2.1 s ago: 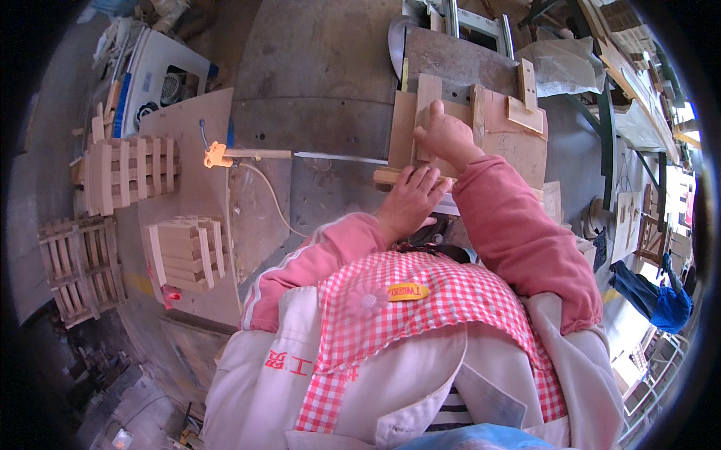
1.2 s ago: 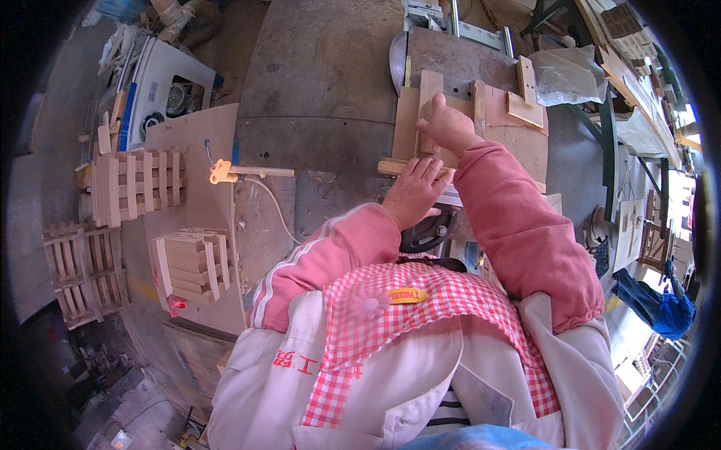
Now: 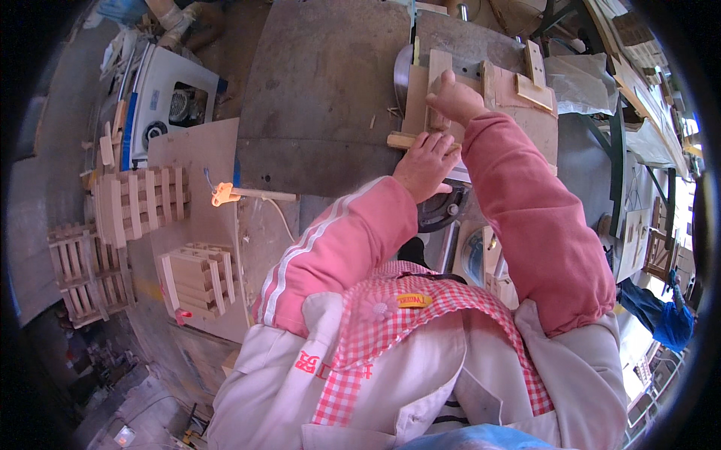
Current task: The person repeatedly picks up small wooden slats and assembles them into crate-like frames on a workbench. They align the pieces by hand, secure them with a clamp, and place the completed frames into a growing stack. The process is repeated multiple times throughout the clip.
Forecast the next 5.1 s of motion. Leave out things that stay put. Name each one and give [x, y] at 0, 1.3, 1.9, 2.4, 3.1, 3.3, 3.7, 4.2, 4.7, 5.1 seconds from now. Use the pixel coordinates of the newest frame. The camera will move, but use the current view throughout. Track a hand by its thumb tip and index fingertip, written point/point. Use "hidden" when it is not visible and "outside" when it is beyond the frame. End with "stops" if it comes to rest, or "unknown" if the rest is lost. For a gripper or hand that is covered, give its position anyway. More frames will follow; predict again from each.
sliding saw table with fence and clamped jig: [481, 99] [476, 150] [469, 206] [464, 217] stops
wooden push block with handle: [438, 90] [435, 139] [519, 202] [517, 217] stops
bunch of thin wooden slats: [417, 101] [416, 151] [430, 213] [422, 220] [421, 227] [416, 230] [418, 231] [414, 221] [407, 225] [419, 228]
left hand: [451, 189]/[456, 154] [442, 247]/[451, 211] [430, 299]/[443, 266] [387, 189]/[384, 196] [393, 208]/[384, 202] [392, 211]/[383, 206] [393, 224]/[382, 218] [391, 245]/[378, 238] [366, 202]/[374, 185] [411, 229]/[407, 214]
right hand: [427, 98]/[447, 81] [427, 149]/[447, 131] [513, 205]/[526, 187] [437, 187]/[437, 173] [427, 197]/[429, 189] [425, 211]/[425, 200] [423, 222]/[424, 206] [421, 227]/[421, 206] [423, 232]/[422, 210] [434, 233]/[433, 218]

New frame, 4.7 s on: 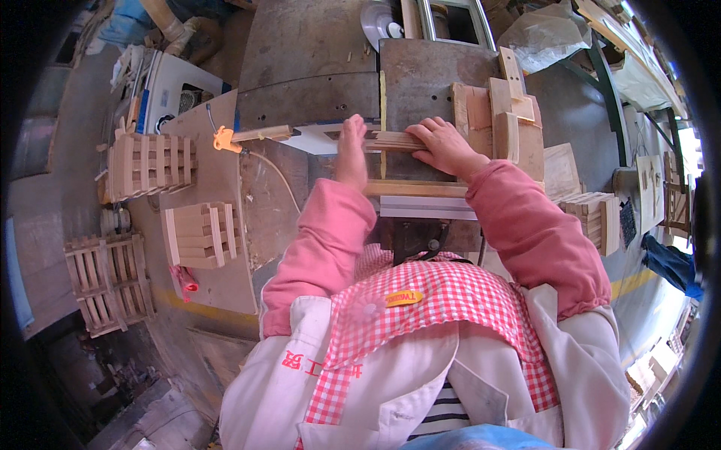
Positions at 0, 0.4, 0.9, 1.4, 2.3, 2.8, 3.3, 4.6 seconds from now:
bunch of thin wooden slats: [397, 142] [408, 141] [392, 160] [326, 204] [184, 236] [186, 234] [181, 232] [180, 236]
left hand: [352, 121]/[362, 116] [402, 147]/[396, 133] [392, 170]/[385, 155] [304, 219]/[299, 207] [184, 257]/[187, 259] [187, 258]/[191, 260] [193, 246]/[165, 238] [201, 260]/[200, 258]
right hand: [417, 153]/[410, 131] [427, 151]/[422, 135] [415, 167]/[406, 149] [374, 174]/[360, 153] [396, 177]/[391, 163] [395, 181]/[389, 168] [399, 182]/[393, 169] [405, 181]/[400, 170]

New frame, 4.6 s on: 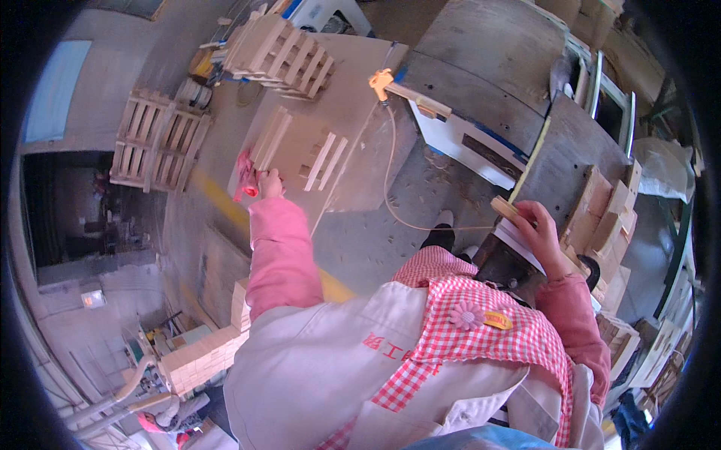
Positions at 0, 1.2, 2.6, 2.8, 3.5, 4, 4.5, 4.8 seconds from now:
bunch of thin wooden slats: hidden [547, 317] [547, 317] [547, 317] [550, 315] [551, 334] [620, 337] [615, 267]
left hand: [276, 172]/[276, 170] [523, 225]/[535, 208] [524, 230]/[535, 212] [525, 229]/[538, 213] [527, 229]/[540, 213] [526, 229]/[540, 213] [532, 233]/[543, 217] [532, 234]/[543, 217]
right hand: [517, 219]/[518, 207] [542, 332]/[544, 336] [534, 330]/[531, 328] [534, 331]/[532, 329] [540, 331]/[537, 327] [540, 346]/[535, 345] [619, 321]/[625, 317] [600, 261]/[609, 265]

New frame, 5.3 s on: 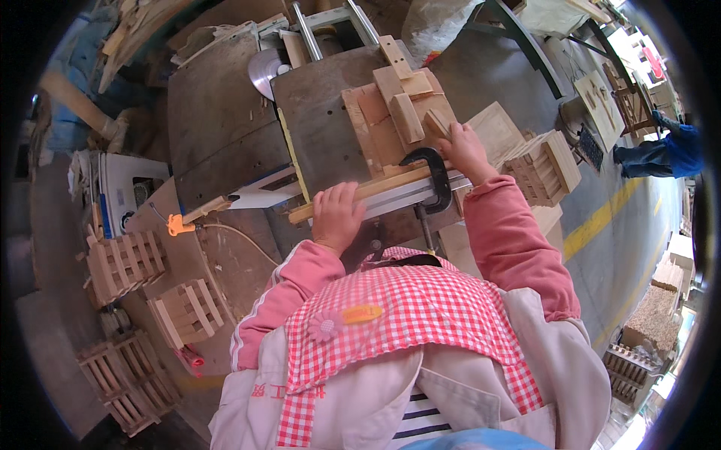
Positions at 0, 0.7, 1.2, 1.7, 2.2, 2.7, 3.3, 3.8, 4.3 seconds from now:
bunch of thin wooden slats: [442, 127] [359, 197] [391, 204] [332, 155] [318, 155] [318, 146] [318, 149] [315, 149] [318, 143]
left hand: [361, 204]/[354, 185] [394, 211]/[388, 185] [308, 219]/[303, 203] [279, 217]/[277, 207] [272, 218]/[271, 209] [270, 218]/[269, 210] [287, 228]/[284, 219] stops
right hand: [442, 139]/[454, 129] [386, 229]/[365, 190] [395, 208]/[388, 210] [357, 176]/[359, 156] [344, 158]/[337, 145] [331, 136]/[328, 130] [330, 137]/[327, 132] [330, 142]/[328, 135] [322, 123]/[321, 121]

